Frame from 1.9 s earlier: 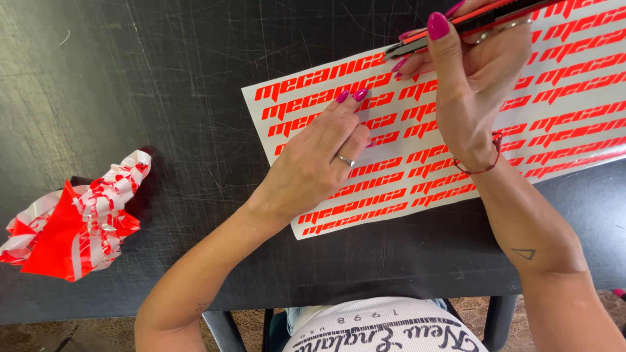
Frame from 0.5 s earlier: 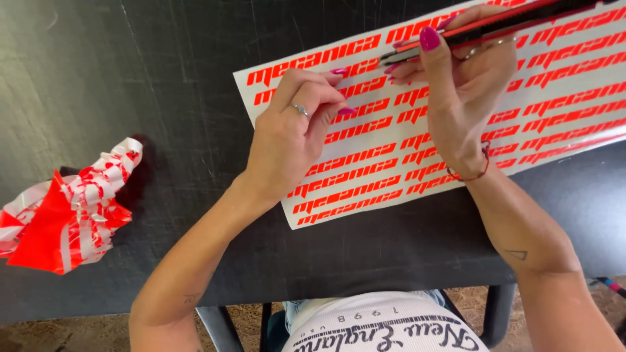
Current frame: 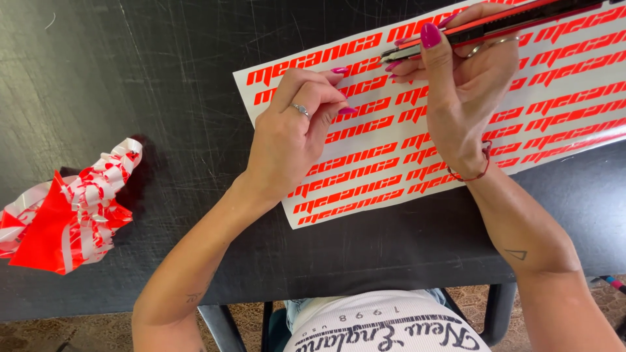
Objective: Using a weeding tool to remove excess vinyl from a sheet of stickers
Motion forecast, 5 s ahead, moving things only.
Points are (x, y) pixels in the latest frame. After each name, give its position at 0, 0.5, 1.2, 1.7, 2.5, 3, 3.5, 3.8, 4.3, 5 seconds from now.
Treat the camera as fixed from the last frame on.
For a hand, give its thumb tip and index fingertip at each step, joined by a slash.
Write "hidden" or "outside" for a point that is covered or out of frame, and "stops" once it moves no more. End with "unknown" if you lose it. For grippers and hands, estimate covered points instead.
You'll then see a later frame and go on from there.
red and black utility knife: (491, 25) (499, 30) (514, 39) (498, 29) (493, 30) (503, 32) (495, 35) (493, 35) (469, 107) (485, 56)
left hand: (342, 103)/(342, 102) (342, 102)/(343, 100) (346, 105)/(345, 89) (340, 102)/(347, 86) (337, 101)/(346, 86) (336, 102)/(344, 88) (334, 101)/(345, 89) (334, 101)/(346, 88) (347, 108)/(347, 99) (335, 99)/(337, 102)
right hand: (429, 24)/(447, 25) (434, 25)/(440, 33) (447, 42)/(459, 42) (434, 29)/(446, 30) (428, 30)/(442, 32) (436, 28)/(449, 33) (431, 32)/(452, 31) (428, 36)/(447, 33) (398, 106)/(412, 96) (434, 54)/(453, 52)

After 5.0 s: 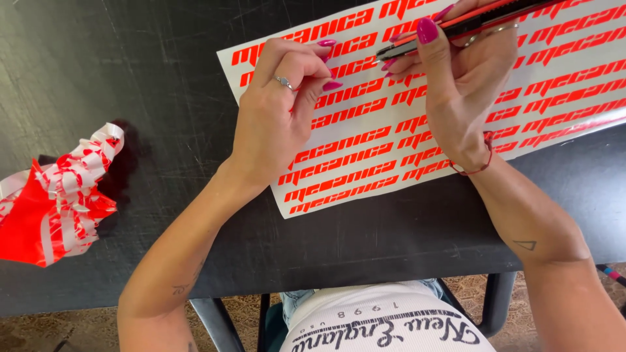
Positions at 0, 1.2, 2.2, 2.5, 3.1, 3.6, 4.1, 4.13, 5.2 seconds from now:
red and black utility knife: (479, 20) (490, 55) (465, 70) (463, 67) (462, 67) (461, 69) (460, 70) (460, 70) (480, 76)
left hand: (322, 76)/(324, 77) (348, 93)/(338, 67) (331, 84)/(330, 94) (332, 83)/(330, 94) (330, 84)/(331, 91) (345, 92)/(351, 88) (343, 90)/(350, 85) (344, 90)/(350, 86) (340, 87)/(338, 94)
right hand: (426, 20)/(446, 18) (416, 68)/(429, 59) (426, 63)/(434, 63) (427, 61)/(430, 78) (424, 59)/(424, 78) (429, 62)/(439, 69) (425, 64)/(434, 70) (422, 63)/(429, 72) (425, 79)/(440, 76)

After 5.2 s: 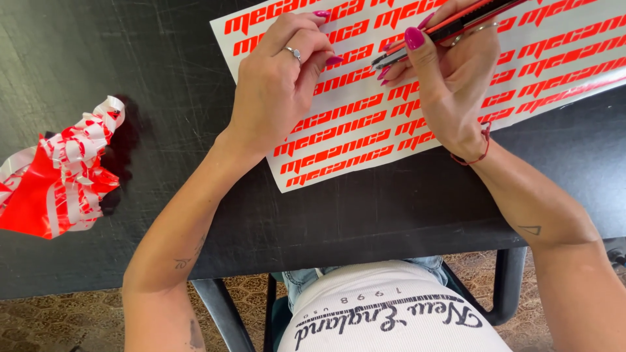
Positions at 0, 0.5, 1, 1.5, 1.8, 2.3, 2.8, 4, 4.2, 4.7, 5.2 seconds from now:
red and black utility knife: (462, 22) (463, 22) (459, 24) (460, 23) (461, 24) (460, 23) (468, 22) (478, 18) stops
right hand: (409, 29)/(424, 27) (412, 29)/(419, 34) (407, 31)/(415, 40) (409, 30)/(414, 37) (410, 27)/(415, 36) (410, 28)/(417, 36) (411, 31)/(422, 33) (417, 28)/(430, 25) stops

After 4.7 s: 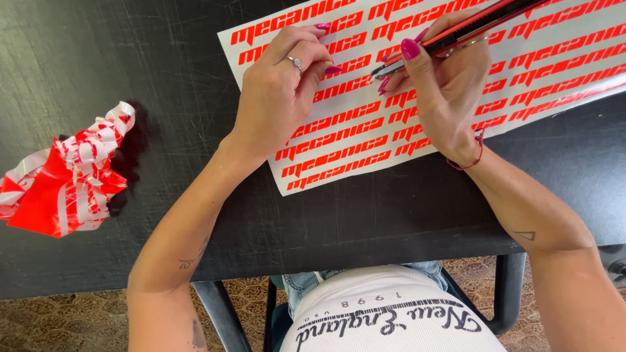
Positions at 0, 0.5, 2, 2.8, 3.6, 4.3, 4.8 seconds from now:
red and black utility knife: (463, 31) (464, 31) (458, 34) (462, 32) (453, 63) (445, 59) (442, 59)
left hand: (328, 60)/(326, 62) (328, 60)/(326, 62) (328, 59)/(327, 63) (330, 61)/(327, 64) (356, 164)/(378, 160) (376, 162)/(372, 163) (375, 161)/(372, 163)
right hand: (405, 41)/(416, 41) (407, 41)/(418, 38) (404, 41)/(417, 42) (408, 38)/(418, 43) (407, 70)/(423, 54) (394, 69)/(417, 63) (395, 68)/(416, 62)

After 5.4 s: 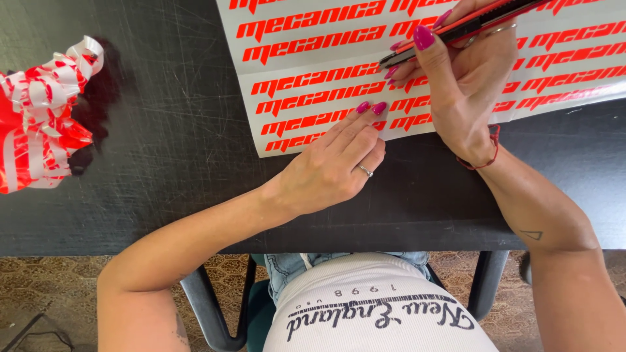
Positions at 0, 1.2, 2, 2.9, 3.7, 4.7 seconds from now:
red and black utility knife: (476, 22) (477, 21) (477, 24) (484, 22) (488, 61) (487, 57)
left hand: (380, 139)/(376, 141) (377, 139)/(376, 139) (375, 138)/(375, 140) (381, 147)/(379, 139) (349, 115)/(349, 124) (343, 115)/(350, 123)
right hand: (419, 25)/(442, 27) (418, 25)/(447, 24) (416, 30)/(441, 26) (420, 28)/(438, 30) (418, 68)/(442, 63) (421, 60)/(439, 60)

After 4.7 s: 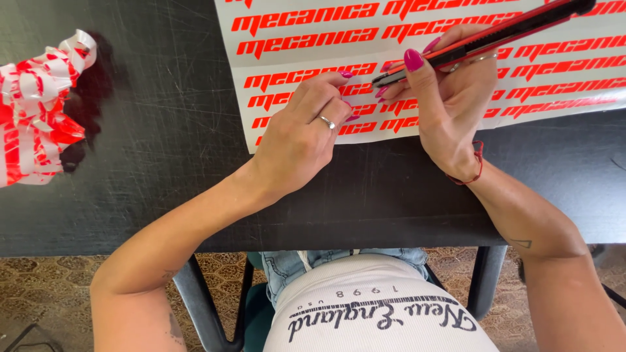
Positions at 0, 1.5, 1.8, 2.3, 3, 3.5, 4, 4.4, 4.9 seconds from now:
red and black utility knife: (475, 45) (470, 51) (466, 50) (480, 83) (455, 60) stops
left hand: (337, 108)/(344, 117) (337, 108)/(343, 116) (335, 107)/(342, 117) (358, 116)/(350, 92) (321, 107)/(341, 104) (360, 152)/(361, 153) stops
right hand: (411, 50)/(429, 50) (405, 59)/(432, 52) (401, 59)/(426, 56) (407, 90)/(429, 83) (397, 65)/(426, 61) (400, 66)/(426, 62) (401, 66)/(423, 63) (397, 69)/(422, 65) (395, 69)/(423, 66)

